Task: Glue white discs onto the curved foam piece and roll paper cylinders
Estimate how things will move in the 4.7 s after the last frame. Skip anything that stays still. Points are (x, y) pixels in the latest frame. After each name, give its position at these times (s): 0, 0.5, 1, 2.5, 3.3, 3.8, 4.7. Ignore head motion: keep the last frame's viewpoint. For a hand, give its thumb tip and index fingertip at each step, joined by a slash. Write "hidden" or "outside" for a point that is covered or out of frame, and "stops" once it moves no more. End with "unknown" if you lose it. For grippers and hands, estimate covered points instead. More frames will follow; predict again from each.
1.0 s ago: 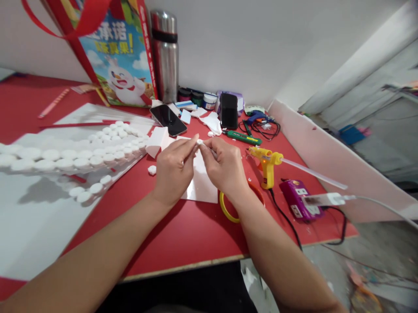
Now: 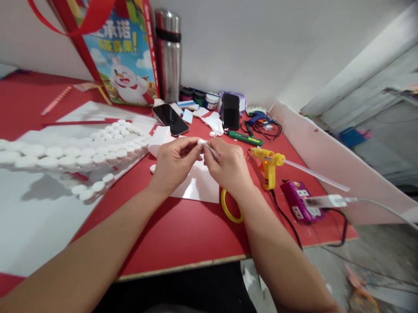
white paper strip with rolled end: (204, 144) (212, 151) (203, 144) (203, 144) (207, 147) (203, 145) (202, 142)
right hand: (204, 147)/(205, 156) (210, 140)/(207, 149) (202, 145)/(209, 153) (202, 146)/(202, 155) (212, 130)/(201, 147) (205, 143)/(205, 152) (202, 147)/(204, 156)

